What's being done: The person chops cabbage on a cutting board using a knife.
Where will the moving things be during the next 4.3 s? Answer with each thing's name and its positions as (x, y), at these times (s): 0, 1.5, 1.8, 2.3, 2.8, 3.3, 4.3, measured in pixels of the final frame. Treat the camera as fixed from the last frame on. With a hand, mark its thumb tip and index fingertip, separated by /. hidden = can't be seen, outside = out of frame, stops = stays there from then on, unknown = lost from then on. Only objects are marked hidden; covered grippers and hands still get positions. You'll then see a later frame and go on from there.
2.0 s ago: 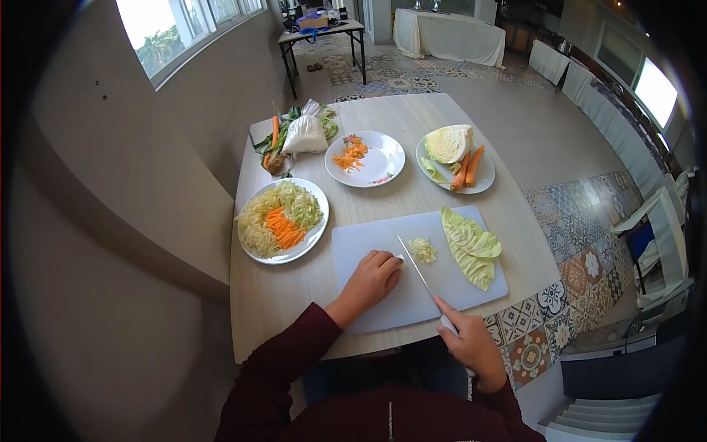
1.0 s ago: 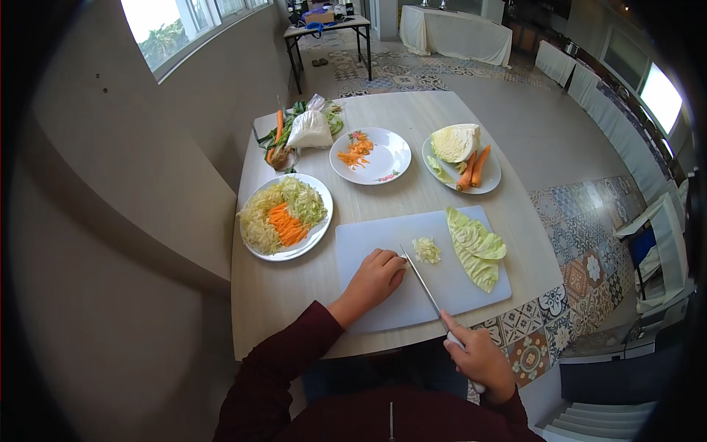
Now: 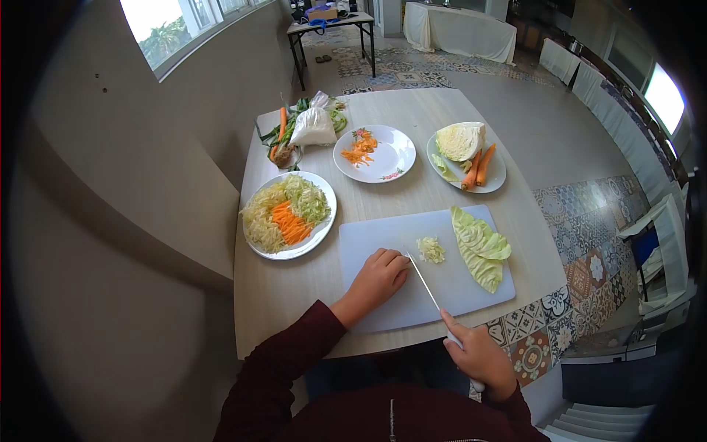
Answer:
white-handled kitchen knife: (440, 311) (441, 311) (442, 313) (444, 316) (426, 285) (440, 312) (444, 309)
right hand: (447, 344)/(443, 310) (446, 347)/(445, 315) (446, 348)/(445, 317) (449, 352)/(446, 320) (431, 314)/(429, 286) (446, 345)/(443, 314) (449, 337)/(447, 305)

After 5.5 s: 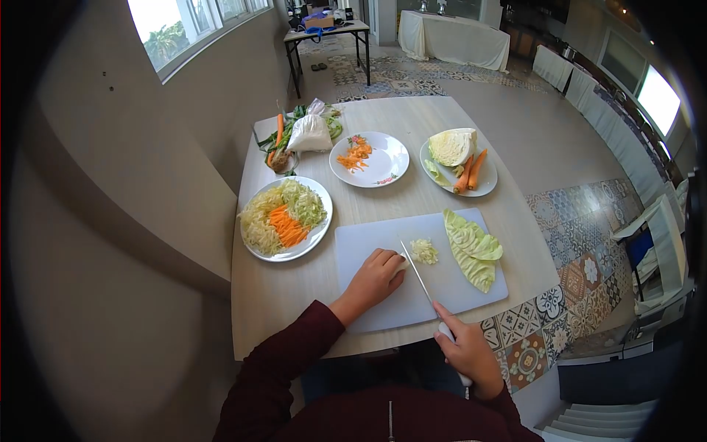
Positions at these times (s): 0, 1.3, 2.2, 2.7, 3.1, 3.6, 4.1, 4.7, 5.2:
white-handled kitchen knife: (432, 303) (422, 291) (437, 304) (427, 301) (427, 305) (427, 304) (417, 287) (433, 315) (434, 315)
right hand: (438, 334)/(436, 302) (425, 320)/(424, 292) (443, 333)/(441, 303) (432, 333)/(431, 301) (433, 337)/(431, 305) (432, 335)/(431, 304) (420, 316)/(422, 286) (439, 350)/(438, 316) (440, 351)/(438, 317)

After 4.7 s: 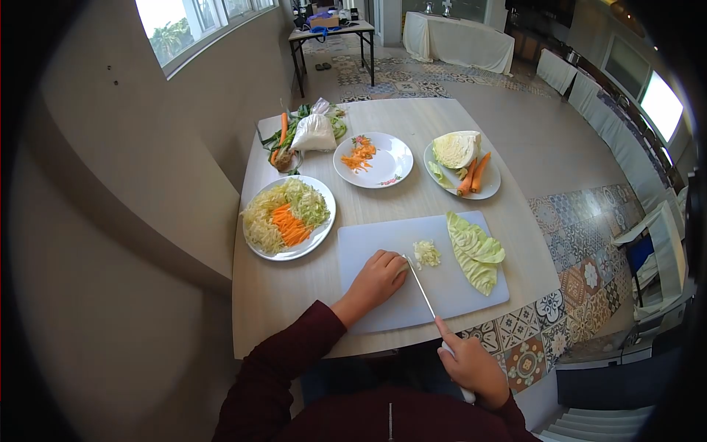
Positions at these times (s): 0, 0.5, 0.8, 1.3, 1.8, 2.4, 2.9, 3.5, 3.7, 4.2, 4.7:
white-handled kitchen knife: (435, 317) (436, 317) (430, 309) (439, 306) (434, 306) (435, 314) (425, 294) (431, 310) (437, 317) (440, 314) (441, 310)
right hand: (440, 352)/(439, 318) (441, 353)/(440, 319) (435, 341)/(434, 309) (445, 338)/(443, 305) (440, 340)/(439, 306) (440, 347)/(438, 315) (431, 324)/(428, 294) (437, 343)/(435, 310) (443, 351)/(440, 317) (446, 348)/(444, 316) (449, 342)/(444, 309)

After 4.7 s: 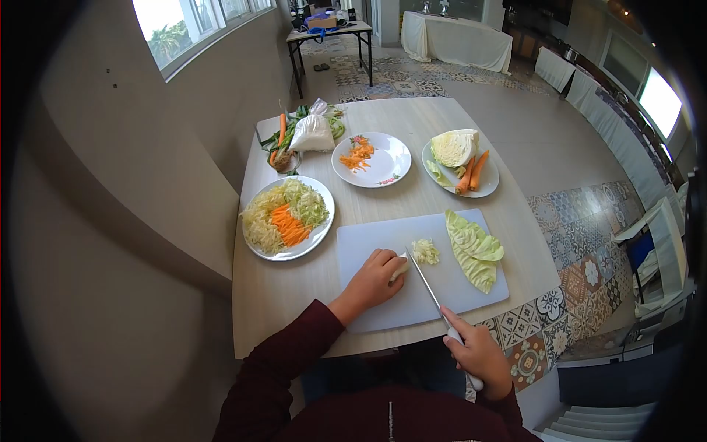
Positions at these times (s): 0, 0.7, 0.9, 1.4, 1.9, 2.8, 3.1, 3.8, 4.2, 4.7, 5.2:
white-handled kitchen knife: (441, 308) (434, 307) (432, 307) (433, 305) (433, 308) (423, 288) (428, 304) (430, 306) (428, 300) (435, 300) (434, 300)

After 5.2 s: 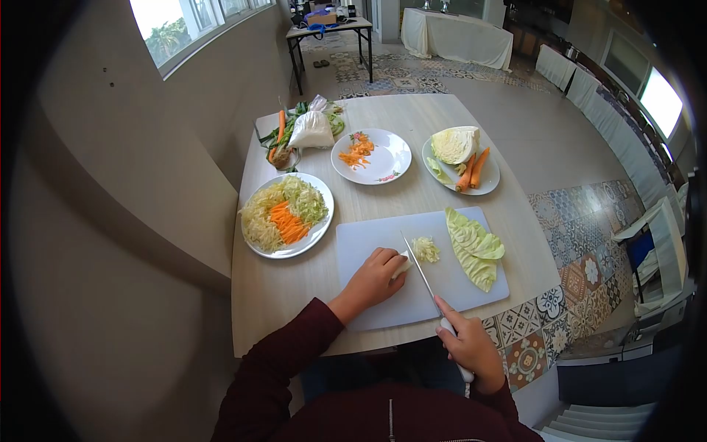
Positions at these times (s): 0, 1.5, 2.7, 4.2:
white-handled kitchen knife: (434, 298) (430, 299) (436, 314) (458, 301)
right hand: (439, 331)/(437, 299) (434, 332)/(431, 299) (441, 348)/(439, 317) (463, 338)/(459, 304)

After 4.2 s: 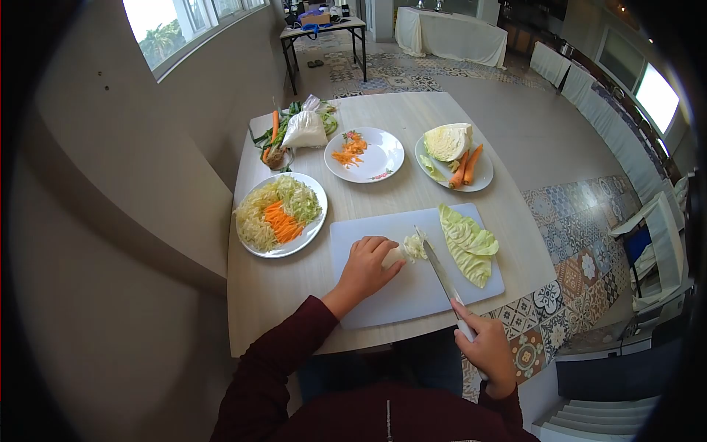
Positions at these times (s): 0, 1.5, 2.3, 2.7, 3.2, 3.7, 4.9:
white-handled kitchen knife: (452, 297) (447, 307) (461, 308) (472, 313) (442, 307) (445, 305) (445, 300)
left hand: (399, 263)/(396, 246) (390, 264)/(387, 251) (416, 245)/(413, 243) (411, 247)/(404, 234) (385, 261)/(381, 247) (391, 268)/(389, 254) (401, 261)/(402, 244)
right hand: (458, 334)/(454, 300) (457, 339)/(451, 308) (472, 347)/(464, 315) (481, 350)/(478, 317) (449, 335)/(442, 304) (448, 331)/(444, 301) (448, 327)/(445, 296)

